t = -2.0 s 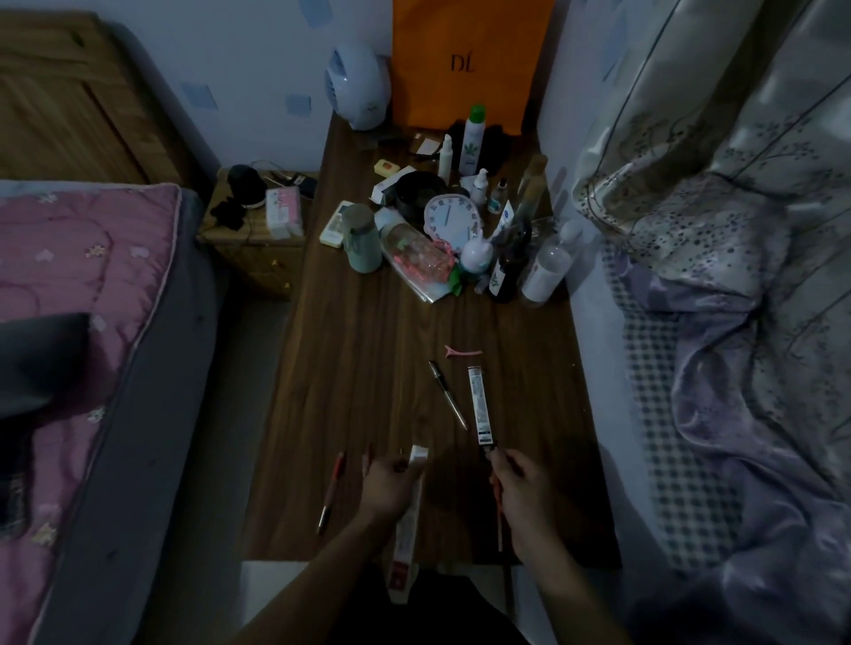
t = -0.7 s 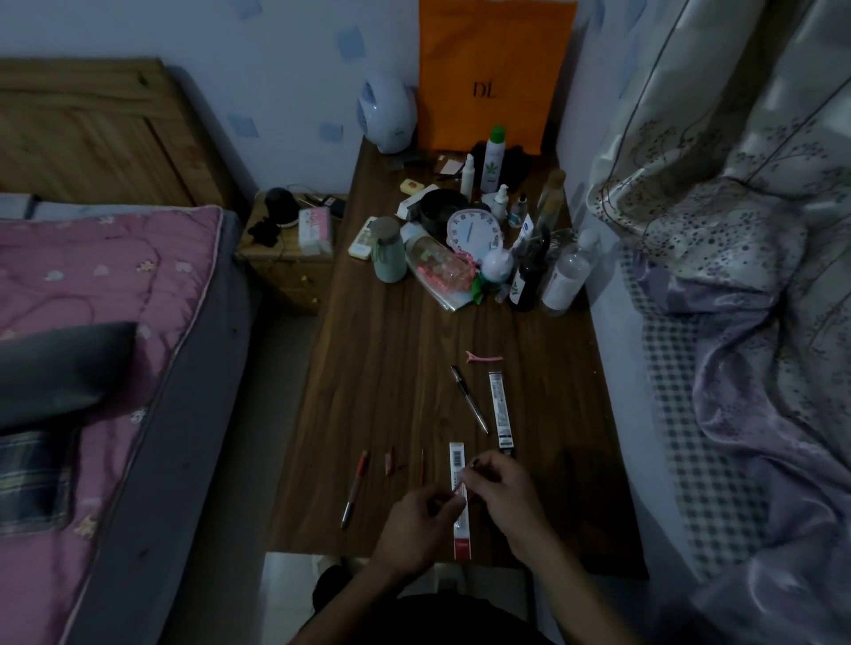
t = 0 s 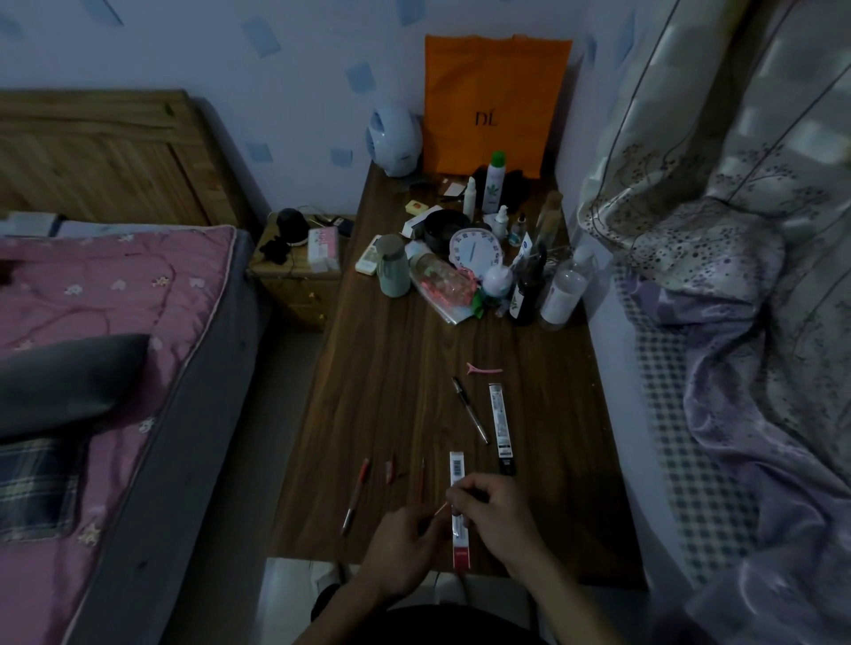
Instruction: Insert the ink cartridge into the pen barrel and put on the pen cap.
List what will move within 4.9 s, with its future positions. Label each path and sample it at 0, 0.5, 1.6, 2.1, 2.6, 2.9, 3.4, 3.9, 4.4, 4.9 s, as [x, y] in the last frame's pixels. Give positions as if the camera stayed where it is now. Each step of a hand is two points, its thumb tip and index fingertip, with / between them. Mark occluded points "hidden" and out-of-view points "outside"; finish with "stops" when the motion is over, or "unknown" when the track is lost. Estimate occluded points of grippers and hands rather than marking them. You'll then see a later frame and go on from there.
thin red ink cartridge: [437, 512] [413, 518] [420, 510] [419, 511] [424, 504] [435, 508] [433, 496] [474, 480] [478, 465] [485, 402]
pen barrel with red grip: [355, 496] [355, 496] [355, 496] [355, 496] [355, 496] [355, 496] [355, 496] [358, 479] [355, 475] [409, 488]
left hand: [449, 506]/[441, 537] [425, 509]/[413, 553] [431, 503]/[437, 541] [428, 503]/[438, 533] [434, 501]/[439, 538] [443, 505]/[437, 545] [422, 511]/[407, 546] [371, 494]/[353, 486] [359, 479]/[362, 492] [423, 483]/[427, 500]
right hand: [448, 489]/[440, 492] [478, 472]/[474, 471] [502, 517]/[500, 514] [507, 525]/[505, 509] [504, 509]/[499, 503] [445, 492]/[439, 494] [450, 473]/[439, 475] [480, 444]/[469, 435] [485, 422]/[470, 421] [506, 363]/[488, 367]

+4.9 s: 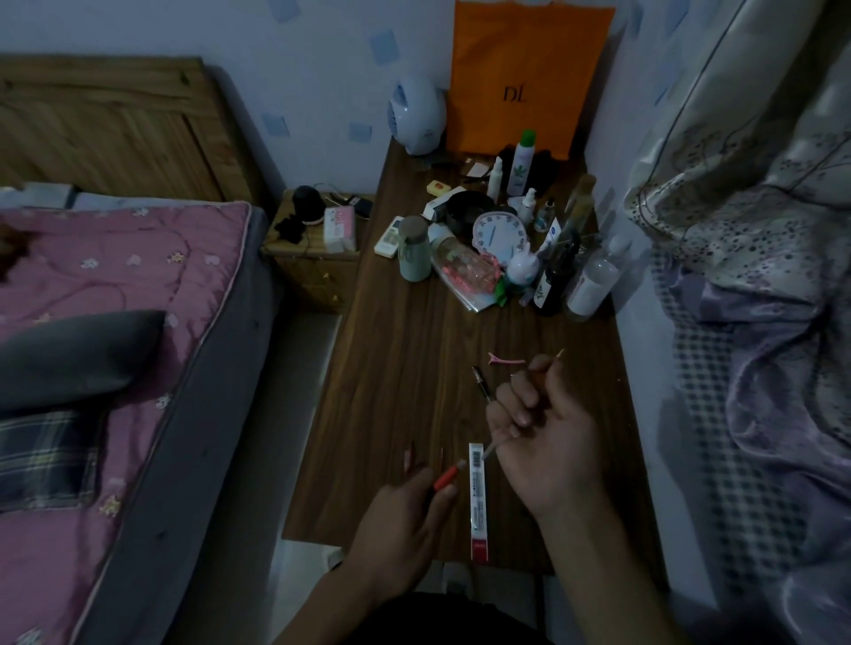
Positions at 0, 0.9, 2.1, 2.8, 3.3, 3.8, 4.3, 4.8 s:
thin red ink cartridge: [524, 402] [543, 408] [460, 422] hidden hidden hidden hidden hidden
pen barrel with red grip: [437, 485] [457, 500] [440, 450] [402, 437] [380, 449] [373, 455] [376, 448] [371, 452]
small silver pen tip cone: [420, 464] [420, 464] [420, 464] [420, 464] [420, 464] [419, 462] [419, 459] [409, 450]
left hand: [453, 482]/[455, 498] [481, 493]/[470, 527] [458, 452]/[466, 475] [408, 435]/[420, 458] [383, 448]/[391, 468] [378, 454]/[381, 474] [382, 447]/[388, 465] [376, 452]/[386, 468]
right hand: [547, 361]/[529, 365] [563, 363]/[539, 374] [468, 413]/[460, 405] [472, 418]/[464, 414] [430, 457]/[426, 450] [418, 462]/[416, 454] [416, 464]/[413, 452] [406, 448]/[401, 450]

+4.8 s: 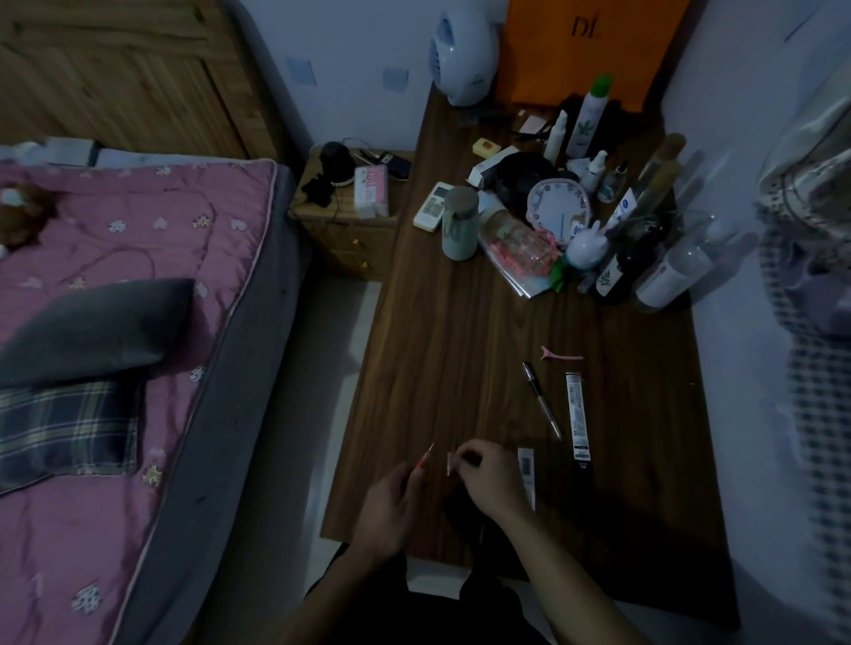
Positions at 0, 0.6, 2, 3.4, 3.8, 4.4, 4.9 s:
pen barrel with red grip: [418, 469] [446, 485] [475, 499] [493, 502] [488, 501] [485, 509] [481, 510]
small silver pen tip cone: [455, 457] [478, 455] [496, 475] [510, 477] [507, 481] [501, 480] [496, 480]
left hand: [422, 467]/[433, 486] [450, 487]/[462, 505] [481, 494]/[495, 514] [497, 496]/[509, 526] [489, 502]/[501, 526] [491, 508]/[500, 532] [485, 507]/[501, 536]
right hand: [451, 455]/[446, 457] [485, 453]/[478, 450] [494, 482]/[483, 469] [513, 478]/[496, 462] [503, 484]/[495, 479] [502, 484]/[488, 472] [497, 485]/[479, 467]

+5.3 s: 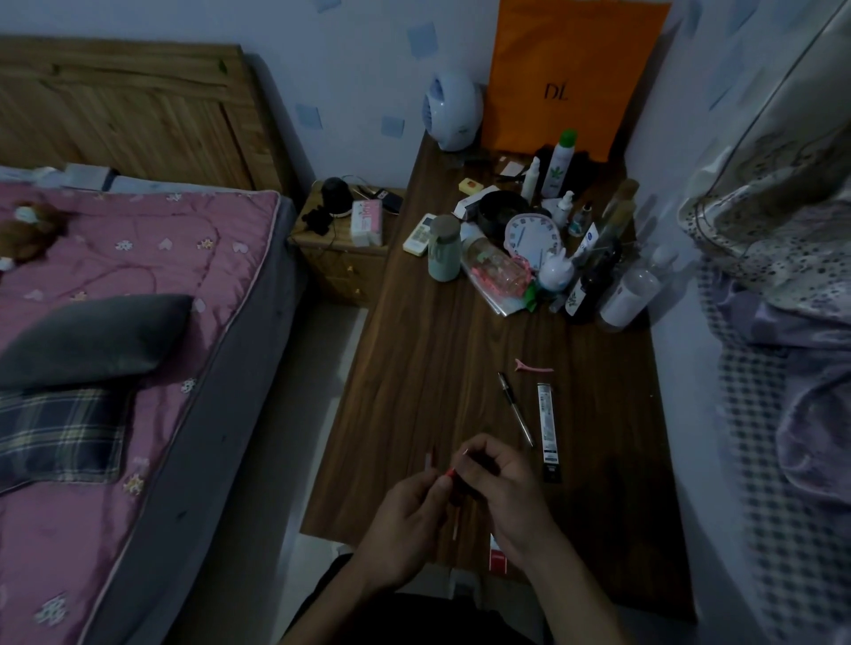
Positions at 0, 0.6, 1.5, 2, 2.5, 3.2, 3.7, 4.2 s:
pen barrel with red grip: [444, 477] [447, 473] [450, 482] [452, 498] [452, 512] [451, 514] [413, 486] [393, 475]
small silver pen tip cone: [463, 453] [465, 450] [467, 470] [467, 479] [468, 497] [465, 500] [424, 468] [402, 459]
left hand: [450, 473]/[458, 504] [451, 471]/[466, 498] [452, 480]/[470, 506] [457, 493]/[463, 519] [460, 509]/[458, 538] [457, 511]/[455, 540] [419, 479]/[422, 504] [398, 470]/[403, 494]
right hand: [453, 457]/[450, 461] [455, 457]/[455, 460] [460, 462]/[454, 464] [531, 494]/[528, 490] [543, 534]/[547, 518] [524, 522]/[526, 518] [465, 480]/[466, 477] [426, 454]/[434, 460]

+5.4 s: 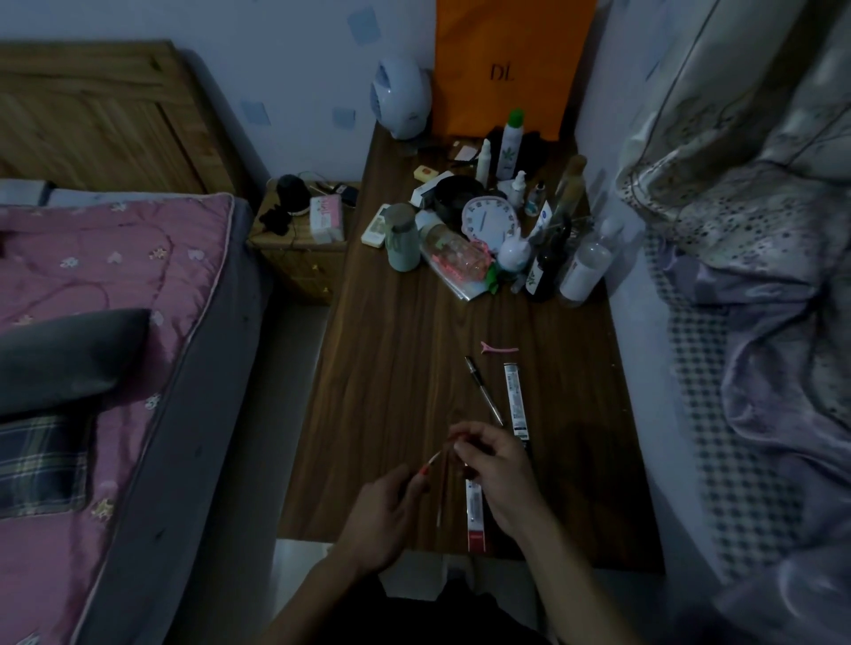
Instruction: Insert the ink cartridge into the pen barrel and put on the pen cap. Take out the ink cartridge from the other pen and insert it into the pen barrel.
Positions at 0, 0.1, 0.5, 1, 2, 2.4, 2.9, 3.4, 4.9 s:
pen barrel with red grip: [419, 476] [423, 477] [419, 486] [416, 484] [398, 487] [376, 483] [378, 473] [369, 511] [369, 511]
translucent red pen cap: [456, 438] [459, 438] [456, 441] [442, 452] [417, 473] [393, 468] [388, 459] stops
thin red ink cartridge: [441, 492] [441, 492] [441, 492] [441, 492] [441, 492] [441, 492] [441, 492] [441, 492] [454, 449]
left hand: [422, 475]/[427, 494] [426, 474]/[430, 493] [424, 479]/[430, 496] [425, 476]/[434, 496] [407, 484]/[409, 511] [388, 483]/[389, 502] [388, 484]/[378, 470] [433, 475]/[430, 468] [453, 452]/[466, 468]
right hand: [455, 445]/[449, 430] [457, 445]/[450, 428] [455, 447]/[447, 429] [441, 448]/[429, 435] [432, 474]/[427, 451] [480, 472]/[475, 463] [522, 508]/[518, 500] [513, 505]/[515, 491] [494, 426]/[490, 412]

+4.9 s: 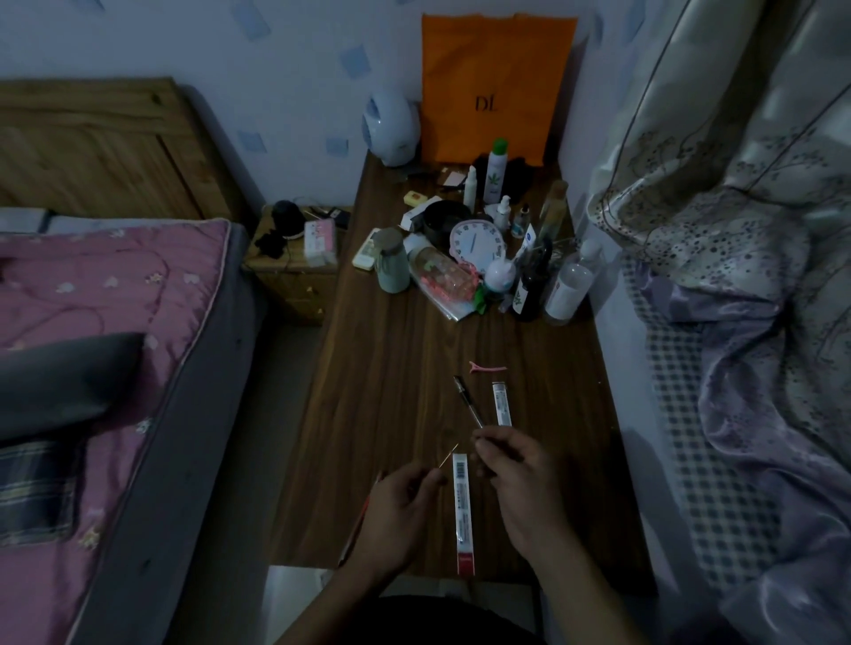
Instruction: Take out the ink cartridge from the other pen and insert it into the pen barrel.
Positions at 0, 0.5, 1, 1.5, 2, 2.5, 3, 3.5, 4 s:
thin red ink cartridge: [437, 468] [441, 469] [438, 470] [439, 478] [437, 482] [442, 487] [445, 499] [456, 508] [475, 513]
left hand: [437, 471]/[450, 487] [438, 476]/[451, 492] [435, 476]/[445, 497] [436, 482]/[447, 499] [434, 486]/[445, 507] [438, 489]/[449, 516] [436, 496]/[457, 524] [450, 509]/[468, 539] [460, 521]/[471, 543]
right hand: [476, 445]/[472, 431] [463, 445]/[455, 432] [464, 447]/[454, 439] [460, 455]/[450, 446] [459, 460]/[447, 452] [459, 464]/[448, 460] [457, 474]/[443, 474] [463, 492]/[454, 496] [497, 486]/[492, 483]

